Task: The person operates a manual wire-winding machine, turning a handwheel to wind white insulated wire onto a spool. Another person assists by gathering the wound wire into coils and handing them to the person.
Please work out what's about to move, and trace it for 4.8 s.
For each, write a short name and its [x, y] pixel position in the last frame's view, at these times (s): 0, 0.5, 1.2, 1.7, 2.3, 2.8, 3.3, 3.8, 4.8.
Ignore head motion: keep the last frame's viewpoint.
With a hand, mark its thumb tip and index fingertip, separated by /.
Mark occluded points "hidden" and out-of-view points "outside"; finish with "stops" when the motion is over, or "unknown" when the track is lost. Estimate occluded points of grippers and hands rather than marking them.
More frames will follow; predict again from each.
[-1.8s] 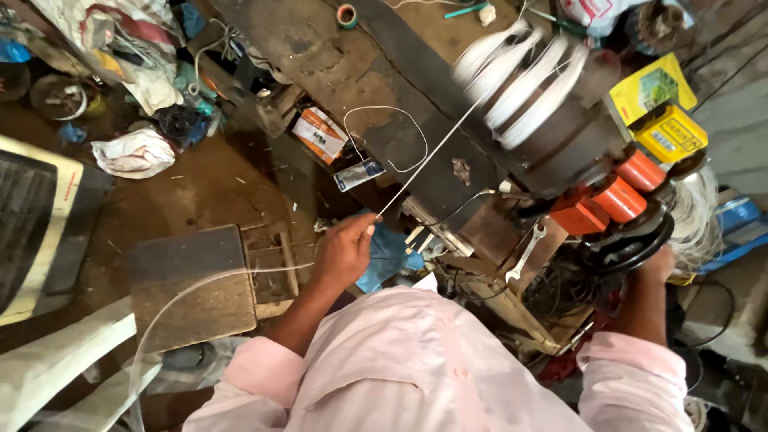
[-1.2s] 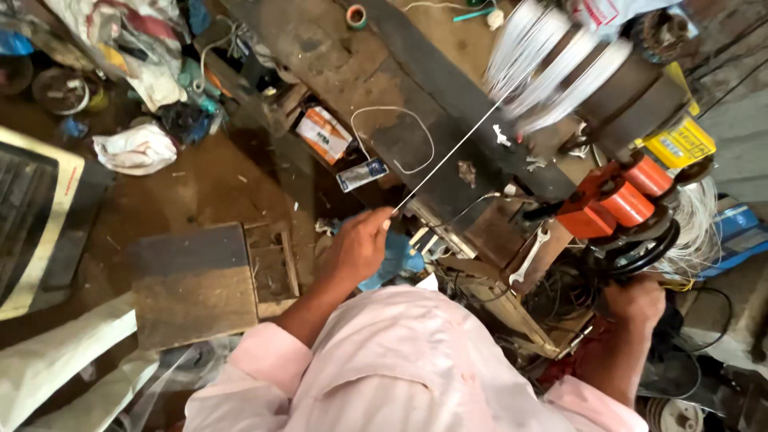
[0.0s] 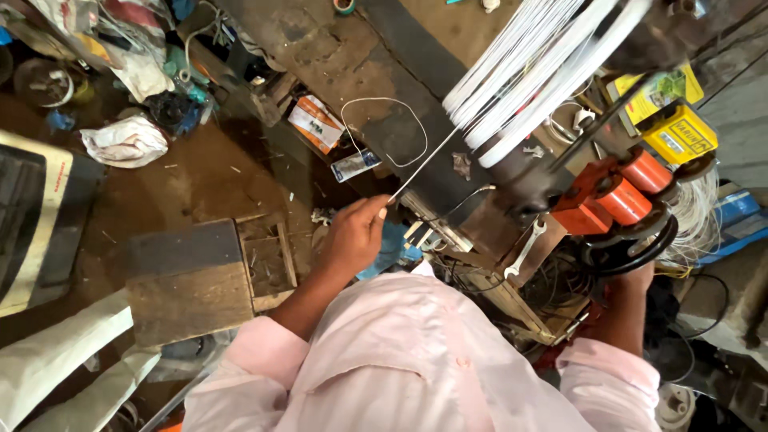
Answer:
black handwheel with crank: [629, 244] [631, 244] [624, 245] [621, 241] [622, 243] [625, 244] [624, 247] [614, 246] [626, 244]
winding spool with white wire coils: [546, 70] [558, 62] [535, 69] [545, 64] [536, 69] [544, 73] [525, 92] [498, 82] [527, 89]
right hand: [599, 223]/[621, 213] [601, 264]/[622, 275] [643, 225]/[662, 229] [608, 221]/[626, 223] [598, 261]/[619, 269] [640, 236]/[664, 242] [612, 223]/[627, 231] [591, 268]/[609, 273] [646, 219]/[659, 225]

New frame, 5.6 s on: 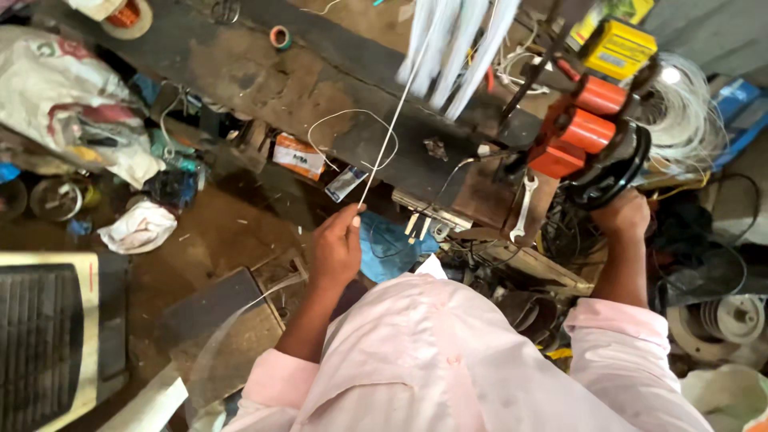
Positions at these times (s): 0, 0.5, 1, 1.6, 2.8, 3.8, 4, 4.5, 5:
black handwheel with crank: [612, 170] [613, 168] [618, 173] [616, 169] hidden [594, 156] [594, 153] [579, 154] [573, 155]
winding spool with white wire coils: [466, 46] [469, 43] [470, 51] [473, 52] hidden [447, 23] [451, 16] [452, 9] [452, 8]
white insulated wire strand: [360, 205] [366, 195] [371, 192] [369, 199] [350, 230] [324, 271] [329, 263] [334, 249] [326, 246]
left hand: [356, 217]/[361, 204] [361, 207]/[365, 193] [366, 203]/[370, 191] [363, 211]/[367, 196] [346, 249]/[351, 235] [322, 282]/[320, 270] [330, 275]/[327, 263] [332, 263]/[332, 252] [324, 260]/[324, 250]
right hand: [587, 191]/[606, 194] [621, 187]/[640, 180] [627, 140]/[646, 138] [584, 177]/[607, 169] unknown

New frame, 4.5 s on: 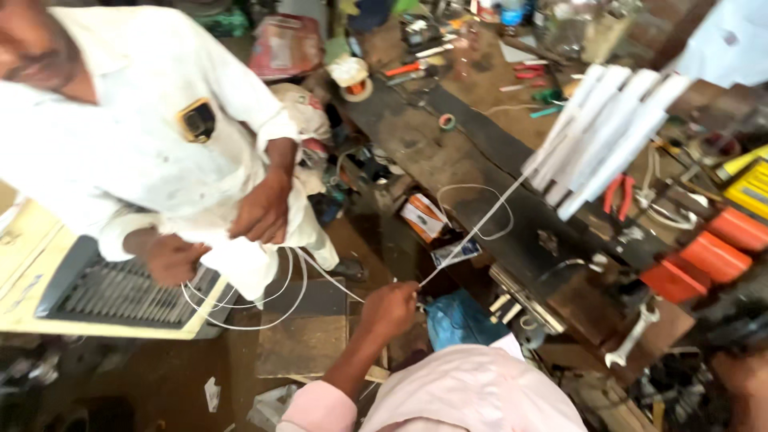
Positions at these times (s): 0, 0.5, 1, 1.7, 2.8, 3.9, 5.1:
black handwheel with crank: [732, 314] [724, 314] [749, 323] [745, 319] [750, 324] [754, 315] [758, 322]
white insulated wire strand: [420, 286] [415, 280] [415, 287] [418, 290] [421, 294] [432, 300] [442, 281]
left hand: [414, 296]/[418, 288] [409, 290]/[412, 283] [408, 296]/[412, 286] [412, 299]/[415, 289] [415, 303]/[418, 295] [426, 311]/[431, 303] [433, 292]/[439, 281]
right hand: [696, 347]/[732, 354] [687, 343]/[726, 351] [719, 357]/[751, 365] [718, 357]/[753, 371] [724, 360]/[749, 366] [722, 355]/[750, 363] [722, 353]/[755, 351]

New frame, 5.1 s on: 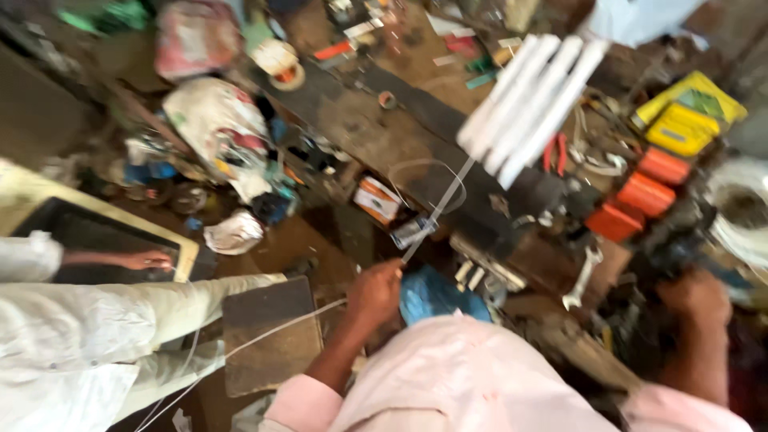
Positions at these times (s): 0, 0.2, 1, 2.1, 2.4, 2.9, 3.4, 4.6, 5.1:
black handwheel with crank: [672, 246] [677, 241] [680, 252] [685, 259] [684, 260] [678, 256] [677, 251] [685, 245] [681, 247]
winding spool with white wire coils: [530, 106] [527, 117] [526, 126] [528, 133] [538, 112] [527, 113] [526, 112] [535, 105] [531, 111]
white insulated wire strand: [404, 260] [406, 256] [421, 223] [426, 215] [425, 217] [425, 214] [419, 228] [427, 216] [441, 196]
left hand: [398, 273]/[402, 261] [399, 269]/[404, 256] [413, 236]/[419, 225] [419, 227]/[425, 217] [419, 228]/[423, 217] [421, 226]/[427, 215] [413, 238]/[419, 228] [421, 225]/[425, 223] [435, 209]/[440, 200]
right hand: [649, 278]/[672, 271] [649, 276]/[676, 272] [687, 289]/[706, 275] [702, 235]/[720, 239] [687, 241]/[713, 251] [667, 250]/[691, 253] [654, 262]/[682, 257] [656, 279]/[673, 267] unknown

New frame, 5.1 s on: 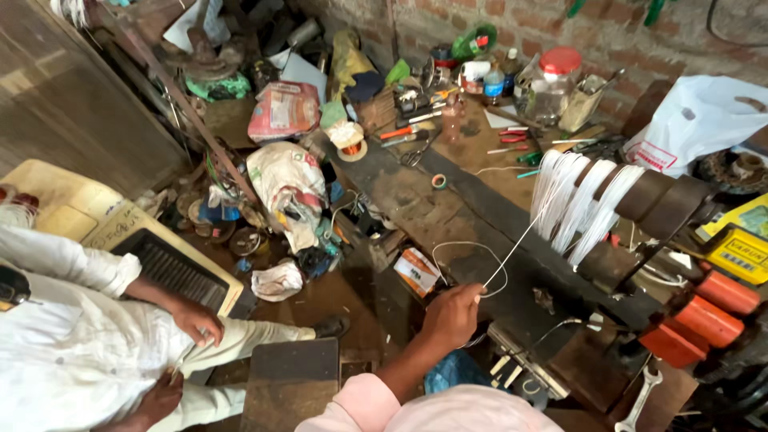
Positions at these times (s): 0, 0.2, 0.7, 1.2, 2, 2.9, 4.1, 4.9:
black handwheel with crank: [767, 391] [765, 392] [762, 393] [762, 396] [764, 398] [766, 342] hidden hidden
winding spool with white wire coils: [584, 212] [582, 214] [578, 219] [588, 208] [562, 219] [579, 196] [571, 199] [573, 203]
white insulated wire strand: [484, 287] [484, 283] [483, 295] [480, 285] [494, 266] [568, 197] hidden hidden
left hand: [476, 299]/[482, 291] [477, 295]/[483, 288] [474, 305]/[481, 296] [475, 292]/[482, 285] [487, 272]/[495, 266] [563, 205]/[570, 204] [508, 308]/[507, 314] [465, 309]/[466, 310]

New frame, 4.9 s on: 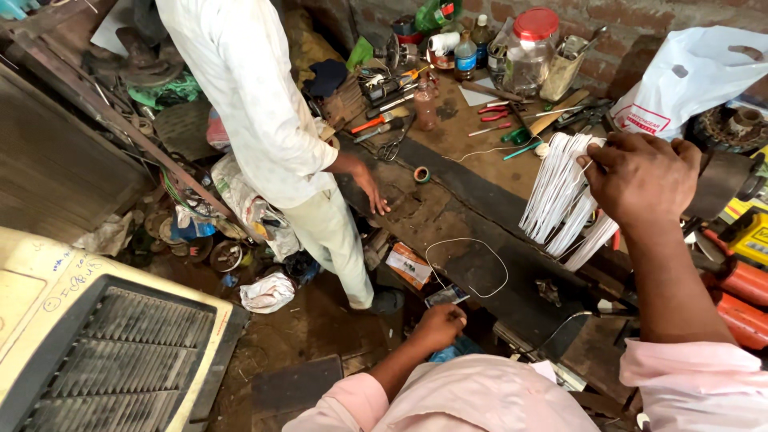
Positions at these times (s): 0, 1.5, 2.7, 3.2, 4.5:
winding spool with white wire coils: [576, 198] [577, 198] [568, 198] [571, 195] [567, 185]
left hand: [469, 317]/[470, 317] [461, 323]/[461, 323] [461, 323]/[462, 325] [454, 329]/[457, 332] [480, 324]/[482, 324]
right hand: [587, 162]/[600, 160] [581, 170]/[593, 166] [585, 174]/[596, 172] [584, 181]/[590, 180] [570, 186]/[581, 175]

